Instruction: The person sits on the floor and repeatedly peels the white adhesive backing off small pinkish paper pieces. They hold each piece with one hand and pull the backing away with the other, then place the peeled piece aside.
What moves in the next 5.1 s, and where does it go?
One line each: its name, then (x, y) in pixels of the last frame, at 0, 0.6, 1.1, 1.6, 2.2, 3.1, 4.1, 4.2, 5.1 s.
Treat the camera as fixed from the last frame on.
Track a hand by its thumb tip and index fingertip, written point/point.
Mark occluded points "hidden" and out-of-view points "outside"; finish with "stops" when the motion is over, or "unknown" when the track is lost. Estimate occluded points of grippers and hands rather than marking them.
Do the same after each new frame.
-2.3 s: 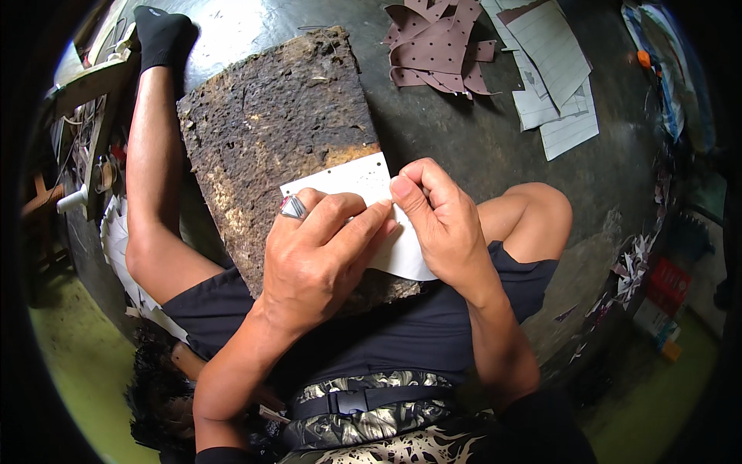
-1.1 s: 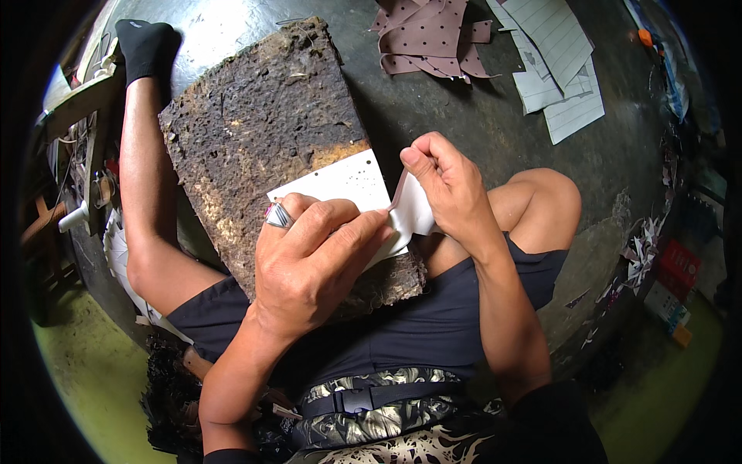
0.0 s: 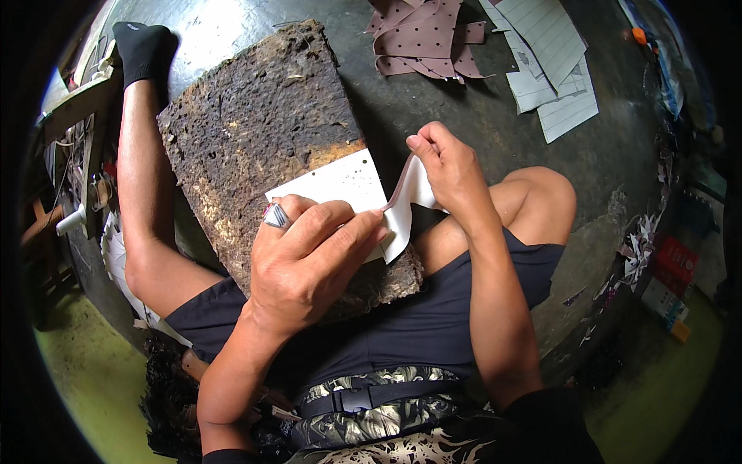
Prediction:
pink dotted piece with white backing: (406, 206) (406, 218) (325, 139) (345, 229) (243, 257) (244, 256) (240, 245) (240, 242) (390, 218)
left hand: (372, 234)/(373, 215) (377, 232)/(382, 212) (384, 312)/(405, 303) (339, 228)/(336, 193) (370, 222)/(370, 196) (375, 226)/(375, 193) (365, 226)/(365, 206) (366, 225)/(364, 207) (364, 232)/(366, 213)
right hand: (411, 137)/(420, 143) (432, 178)/(415, 213) (388, 259)/(362, 245) (379, 201)/(381, 184) (384, 186)/(381, 179) (384, 166)/(380, 180) (387, 158)/(378, 178) (388, 158)/(378, 177) (391, 144)/(386, 163)

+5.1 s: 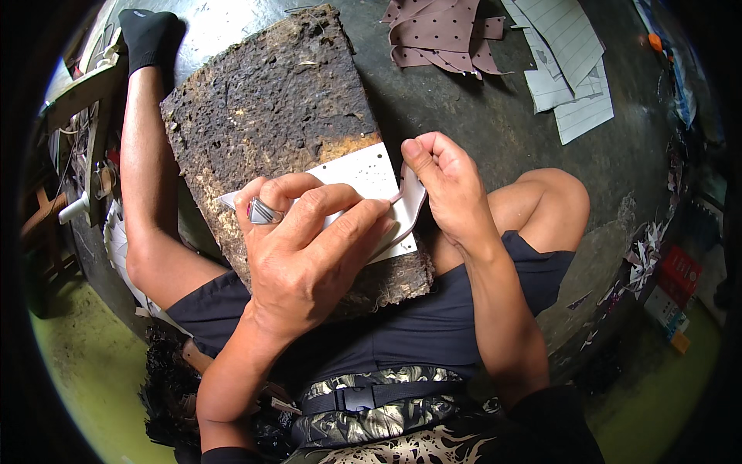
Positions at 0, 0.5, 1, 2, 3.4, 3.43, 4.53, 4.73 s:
pink dotted piece with white backing: (402, 215) (399, 221) (405, 217) (411, 229) (420, 237) (420, 236) (419, 222) (420, 220)
right hand: (405, 138)/(399, 157) (398, 132)/(402, 147) (405, 181)/(464, 122) (396, 184)/(447, 120) (390, 197)/(423, 131) (389, 198)/(422, 131) (408, 178)/(438, 140) (406, 180)/(432, 143)

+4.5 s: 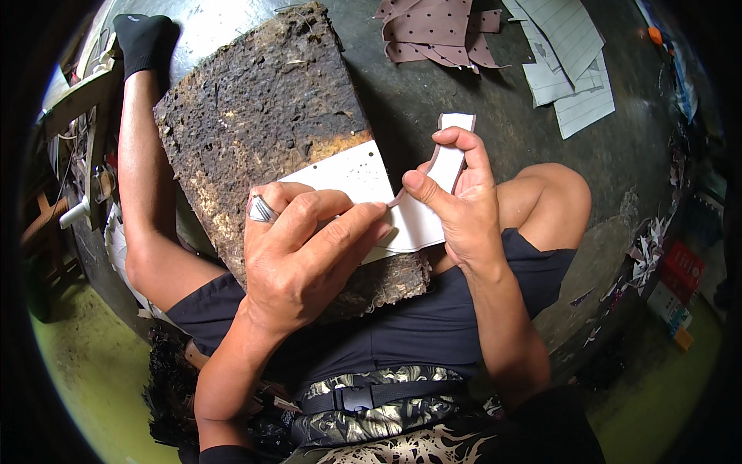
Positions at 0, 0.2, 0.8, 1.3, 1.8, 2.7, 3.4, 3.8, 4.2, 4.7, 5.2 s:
pink dotted piece with white backing: (415, 220) (416, 218) (421, 212) (416, 192) (409, 221) (410, 217) (426, 197) outside (427, 12) stops
pink piece with white backing: hidden hidden hidden hidden hidden hidden hidden (97, 284) (134, 267) (108, 285) (149, 420)
left hand: (372, 231)/(374, 206) (371, 231)/(373, 207) (375, 226)/(376, 204) (371, 223)/(375, 201) (374, 219)/(377, 199) (360, 228)/(374, 203) (371, 221)/(395, 188) (309, 274)/(299, 254) (137, 253)/(122, 247) (95, 301)/(85, 287) (148, 328)/(127, 296)
right hand: (404, 175)/(435, 136) (402, 177)/(428, 139) (404, 177)/(428, 147) (438, 159)/(457, 129) (393, 191)/(391, 191) (397, 182)/(395, 188) (441, 187)/(444, 174) outside (502, 43)/(507, 29) (485, 126)/(484, 97) (389, 300)/(371, 232)

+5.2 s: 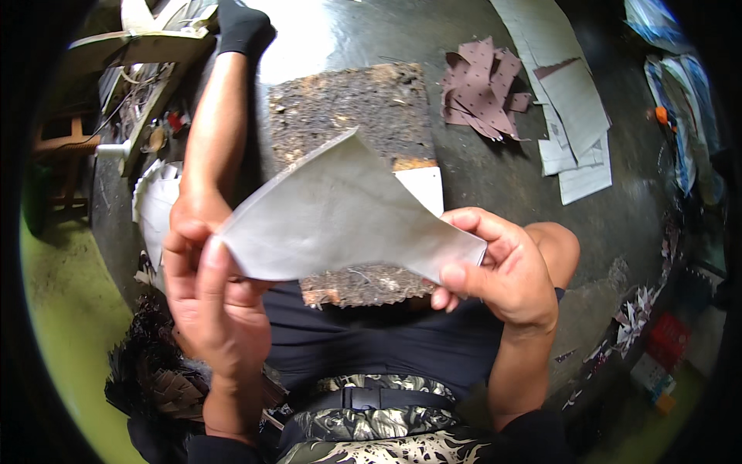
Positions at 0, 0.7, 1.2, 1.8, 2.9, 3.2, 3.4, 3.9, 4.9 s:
pink piece with white backing: (342, 220) (432, 220) (442, 222) (450, 217) (450, 213) (438, 224) (434, 231) (435, 238) (450, 237)
left hand: (208, 251)/(194, 218) (415, 224)/(419, 202) (423, 226)/(428, 208) (419, 230)/(431, 210) (415, 233)/(425, 215) (414, 235)/(425, 216) (415, 236)/(427, 216) (416, 237)/(427, 217) (419, 231)/(422, 218)
right hand: (437, 267)/(425, 227) (424, 229)/(431, 208) (437, 212)/(436, 199) (438, 198)/(434, 206) (440, 191)/(434, 202) (442, 189)/(436, 201) (445, 186)/(439, 198) (447, 187)/(442, 196) (452, 183)/(454, 195)

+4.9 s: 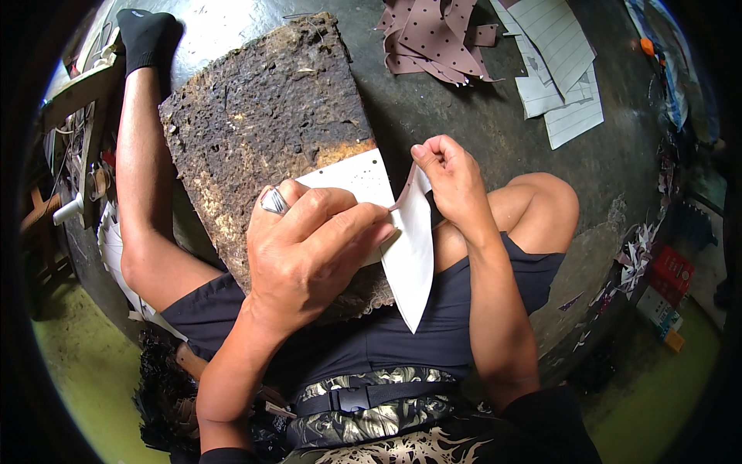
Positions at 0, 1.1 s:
pink piece with white backing: (409, 244) (439, 219)
left hand: (375, 227)/(372, 216) (385, 225)/(386, 206)
right hand: (414, 146)/(421, 157) (448, 191)/(515, 140)

